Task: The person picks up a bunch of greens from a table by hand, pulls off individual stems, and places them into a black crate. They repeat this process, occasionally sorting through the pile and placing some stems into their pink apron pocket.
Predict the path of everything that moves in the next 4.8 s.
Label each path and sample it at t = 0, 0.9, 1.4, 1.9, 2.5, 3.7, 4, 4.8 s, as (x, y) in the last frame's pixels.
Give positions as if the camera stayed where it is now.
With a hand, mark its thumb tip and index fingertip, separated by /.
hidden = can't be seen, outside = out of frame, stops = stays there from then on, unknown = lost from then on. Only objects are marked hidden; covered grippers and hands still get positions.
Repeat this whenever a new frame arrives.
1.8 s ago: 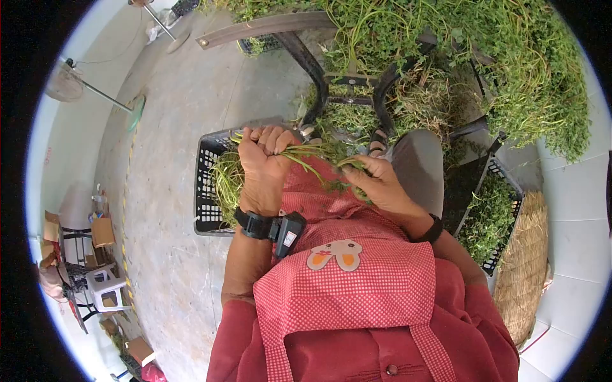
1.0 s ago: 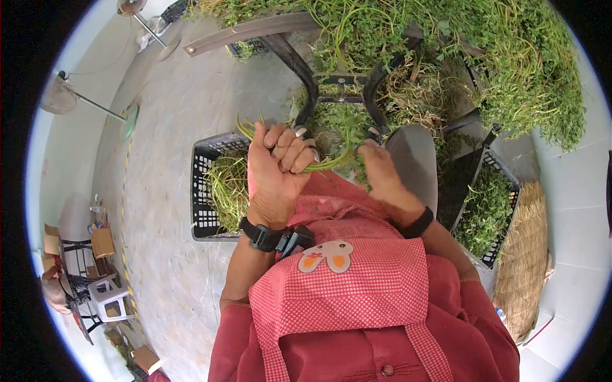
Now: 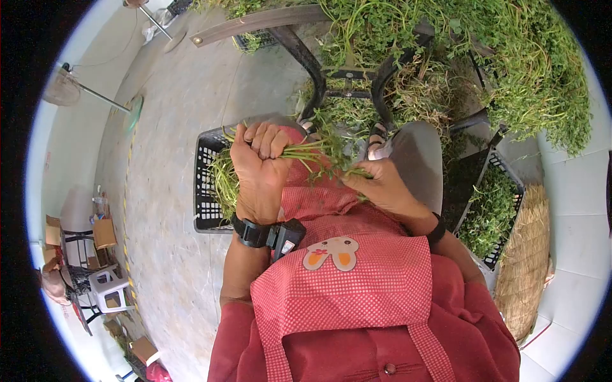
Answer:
bunch of green stems: (296, 152) (298, 158) (266, 185) (266, 188) (269, 188) (271, 176) (263, 171) (254, 166)
handful of torn leafy tops: hidden hidden (378, 159) hidden hidden hidden hidden (352, 134)
left hand: (244, 119)/(247, 141) (246, 130)/(255, 149) (218, 129)/(224, 160) (214, 128)/(225, 171) (220, 127)/(233, 177) (210, 124)/(224, 158) (207, 131)/(215, 160) (199, 139)/(209, 162)
right hand: (343, 175)/(341, 174) (342, 165)/(344, 169) (374, 123)/(372, 145) (308, 190)/(297, 178) (304, 192)/(297, 182) (319, 180)/(324, 170) (326, 169)/(322, 168) (342, 140)/(350, 143)

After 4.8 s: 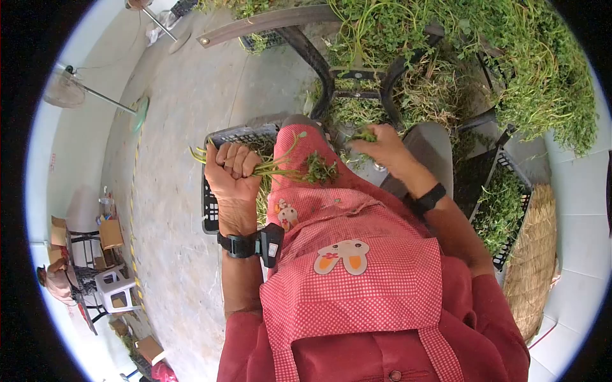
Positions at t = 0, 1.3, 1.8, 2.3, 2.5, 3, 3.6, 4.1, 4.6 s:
bunch of green stems: (266, 168) (261, 181) (273, 171) (280, 158) (281, 160) (229, 155) (273, 168) (287, 174) (303, 176)
handful of torn leafy tops: (363, 136) hidden hidden (356, 196) (355, 199) (394, 142) (432, 149) (546, 191) hidden
left hand: (209, 141)/(220, 165) (209, 166)/(224, 180) (216, 150)/(233, 169) (220, 127)/(236, 150) (220, 130)/(237, 152) (161, 130)/(181, 160) (221, 126)/(229, 159) (243, 129)/(246, 160) (256, 121)/(258, 155)
right hand: (353, 142)/(361, 144) (309, 186)/(303, 169) (319, 163)/(327, 157) (346, 199)/(350, 184) (347, 168)/(345, 180) (399, 117)/(396, 131) (450, 121)/(440, 133) (556, 178)/(557, 188) (511, 159)/(506, 158)

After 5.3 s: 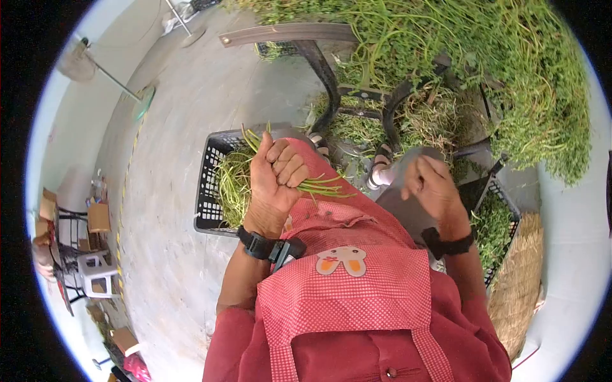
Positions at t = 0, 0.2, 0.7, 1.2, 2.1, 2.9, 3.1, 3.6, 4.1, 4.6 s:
bunch of green stems: (298, 180) (299, 172) (321, 174) (321, 156) (321, 169) (312, 167) (311, 166) (311, 167) (314, 173) (284, 164)
left hand: (265, 132)/(269, 159) (278, 129)/(286, 159) (308, 135)/(327, 169) (325, 143)/(337, 155) (307, 140)/(322, 152) (284, 136)/(298, 147) (285, 138)/(298, 148) (283, 139)/(298, 150) (279, 139)/(292, 151) (261, 141)/(271, 148)
right hand: (410, 173)/(403, 179) (418, 153)/(411, 144) (342, 165)/(323, 185) (336, 176)/(344, 169) (349, 175)/(340, 170) (336, 208)/(326, 192) (332, 203)/(325, 184) (338, 192)/(328, 188) (341, 188)/(337, 189) (402, 158)/(395, 166)

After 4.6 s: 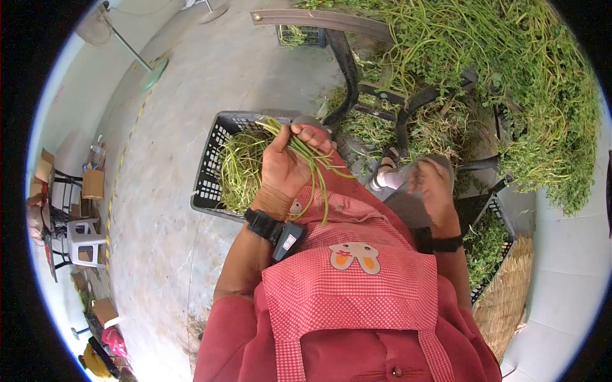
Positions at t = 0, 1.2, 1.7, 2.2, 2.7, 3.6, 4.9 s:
bunch of green stems: (304, 151) (261, 140) hidden hidden hidden hidden hidden
thin leafy green sprigs: hidden hidden hidden hidden hidden (409, 64) (399, 78)
left hand: (284, 124)/(295, 132) (253, 109)/(270, 108) (217, 143)/(215, 141) (281, 96)/(287, 108) (305, 77)/(309, 84) (407, 79)/(412, 87) (415, 102)/(418, 94)
right hand: (420, 163)/(411, 169) (438, 176)/(434, 174) (436, 179)/(433, 176) (434, 182)/(433, 178) (446, 156)/(442, 153) (448, 62)/(455, 59) (437, 53)/(444, 38)

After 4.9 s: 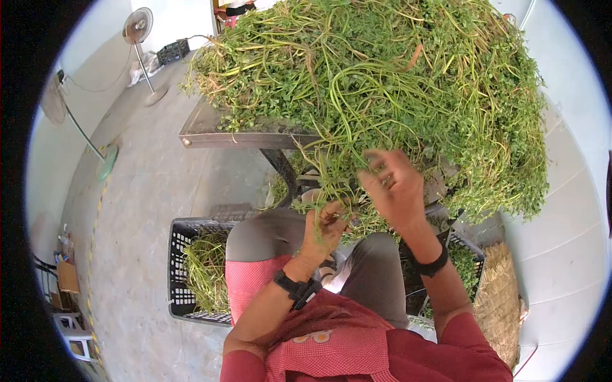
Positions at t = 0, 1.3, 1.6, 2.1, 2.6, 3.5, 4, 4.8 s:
thin leafy green sprigs: (330, 196) (326, 167) (327, 174) (267, 225) (276, 249) (323, 262) (330, 280) (334, 268)
left hand: (349, 216)/(350, 208) (319, 137)/(321, 142) (310, 161)/(314, 163) (233, 214)/(243, 217) (250, 233)/(262, 234) (264, 241)/(292, 232) (283, 235)/(306, 226) (315, 255)/(335, 263)
right hand: (361, 177)/(368, 153) (347, 194)/(340, 173) (348, 123)/(340, 99) (348, 123)/(341, 101) (309, 244)/(301, 216) (364, 229)/(354, 226) (335, 252)/(330, 253) (341, 247)/(330, 243)

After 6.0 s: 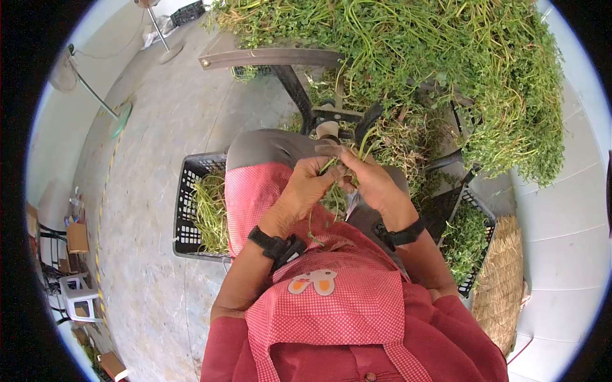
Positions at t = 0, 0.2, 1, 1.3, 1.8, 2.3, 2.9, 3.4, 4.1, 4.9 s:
thin leafy green sprigs: (339, 172) (327, 171) (332, 170) (335, 180) (337, 165) (339, 165) (335, 162) (338, 167) (306, 186) (310, 178)
left hand: (345, 167)/(347, 174) (329, 159)/(332, 166) (332, 157)/(336, 153) (341, 169)/(341, 164) (339, 164)/(342, 167) (340, 167)/(344, 168) (334, 163)/(340, 166) (339, 167)/(347, 169) (292, 141)/(303, 144) (300, 144)/(310, 147)
right hand: (343, 149)/(330, 152) (358, 141)/(347, 140) (369, 138)/(356, 145) (382, 133)/(348, 139) (378, 136)/(357, 143) (367, 127)/(356, 132) (345, 149)/(341, 156) (348, 145)/(344, 143) (381, 137)/(377, 147) (337, 171)/(335, 183)

